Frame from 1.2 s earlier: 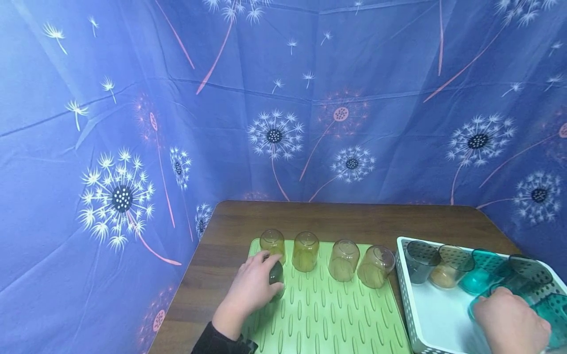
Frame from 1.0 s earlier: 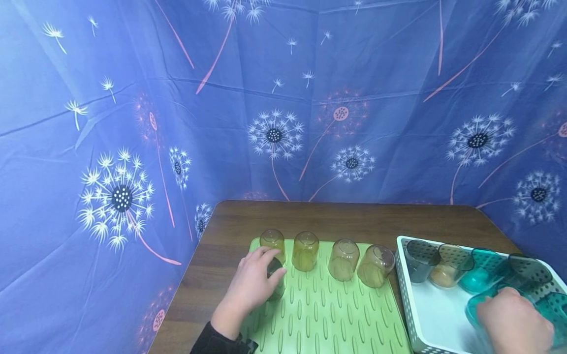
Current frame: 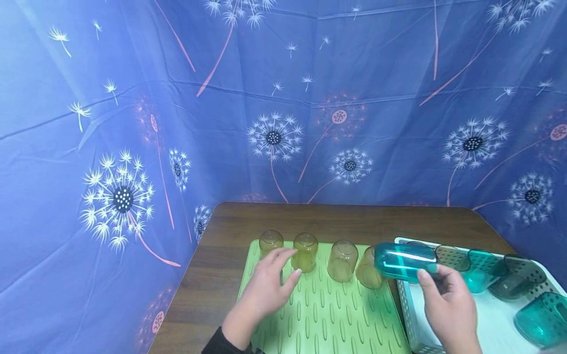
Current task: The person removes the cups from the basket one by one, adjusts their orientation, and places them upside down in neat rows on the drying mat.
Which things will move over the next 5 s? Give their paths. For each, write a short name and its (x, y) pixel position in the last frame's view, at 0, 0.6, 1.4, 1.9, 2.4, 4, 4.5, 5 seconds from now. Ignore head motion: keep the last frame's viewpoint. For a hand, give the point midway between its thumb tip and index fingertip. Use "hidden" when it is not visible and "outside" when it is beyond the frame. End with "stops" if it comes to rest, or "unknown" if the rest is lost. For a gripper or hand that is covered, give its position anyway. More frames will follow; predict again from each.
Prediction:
teal plastic cup: (406, 262) (344, 285) (339, 291) (325, 287) (314, 284) stops
left hand: (300, 264) (328, 282) (340, 293) (329, 282) (324, 284) (326, 284) (325, 278) (327, 277)
right hand: (434, 273) (366, 292) (360, 295) (378, 291) (390, 290) unknown

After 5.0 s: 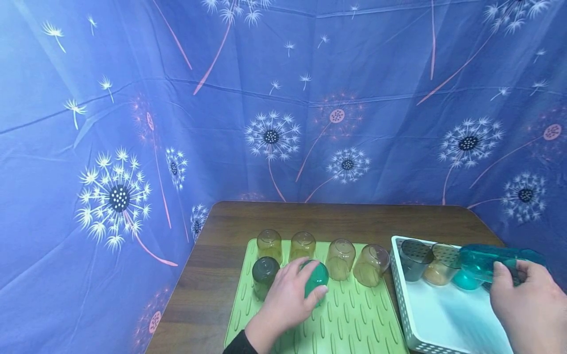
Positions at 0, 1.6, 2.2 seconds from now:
left hand: (326, 276) (352, 296) (362, 301)

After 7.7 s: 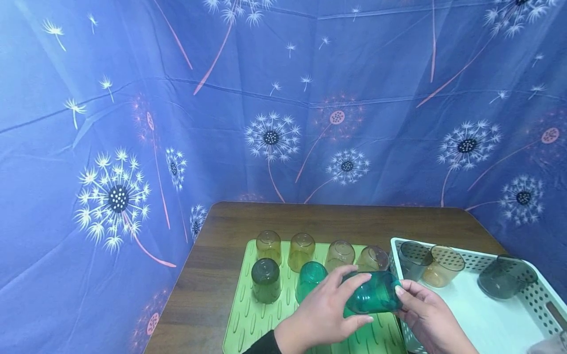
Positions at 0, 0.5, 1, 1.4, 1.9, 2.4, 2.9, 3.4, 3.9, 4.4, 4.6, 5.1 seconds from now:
teal plastic cup: (373, 293) (389, 301) (389, 299) (390, 304) (387, 302) (386, 303) (385, 305) (384, 306) (377, 308) stops
amber plastic cup: (442, 266) (442, 266) (442, 266) (442, 266) (442, 266) (442, 266) (439, 268) (438, 270) (438, 262) (437, 250) (392, 261) (342, 294)
left hand: (375, 301) (400, 306) (409, 306) (407, 317) (403, 312) (400, 312) (401, 316) (397, 315) (391, 313) (373, 303) (362, 294) (345, 300)

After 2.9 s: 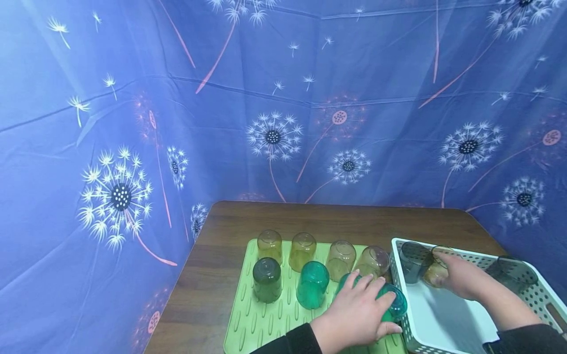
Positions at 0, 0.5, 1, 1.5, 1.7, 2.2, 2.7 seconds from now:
amber plastic cup: (440, 268) (440, 271) (440, 262) (440, 251) (395, 262) (345, 294) (307, 296)
left hand: (402, 316) (398, 315) (393, 313) (374, 303) (364, 294) (347, 300) (321, 299)

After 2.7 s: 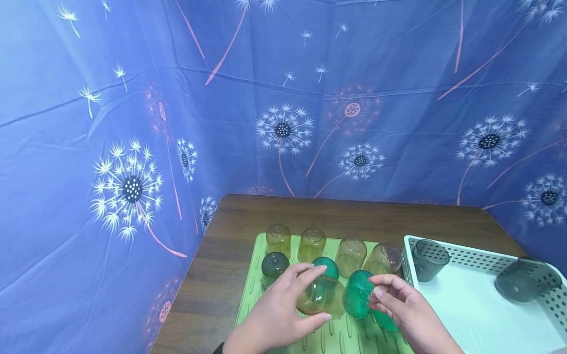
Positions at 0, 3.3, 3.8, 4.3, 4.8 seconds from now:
amber plastic cup: (317, 294) (276, 311) stops
dark smoky plastic cup: hidden (517, 261) (446, 241) (352, 294) (335, 314)
left hand: (331, 297) (279, 281) (284, 285) (317, 311) (333, 326)
right hand: (376, 290) (548, 268) (477, 248) (378, 296) (358, 306)

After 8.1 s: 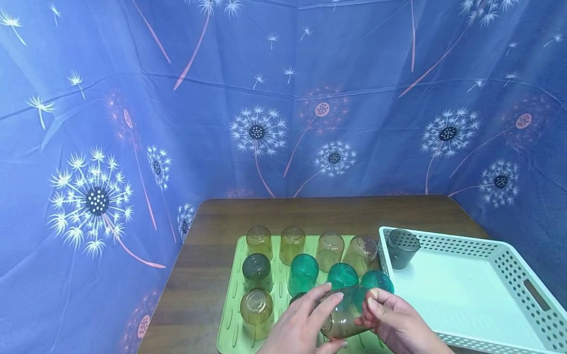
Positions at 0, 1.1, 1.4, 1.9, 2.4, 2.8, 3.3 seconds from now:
pale pink clear cup: (347, 313) (350, 331) (352, 328) (353, 326) (352, 326) (353, 328) hidden
gray smoky plastic cup: (402, 249) (402, 249) (401, 249) (403, 251) (421, 252) (416, 265) (375, 307)
left hand: (348, 324) (361, 338) (363, 338) (364, 335) (369, 334) (372, 316) (377, 327)
right hand: (373, 311) (415, 255) (417, 257) (412, 264) (433, 256) (444, 272) unknown

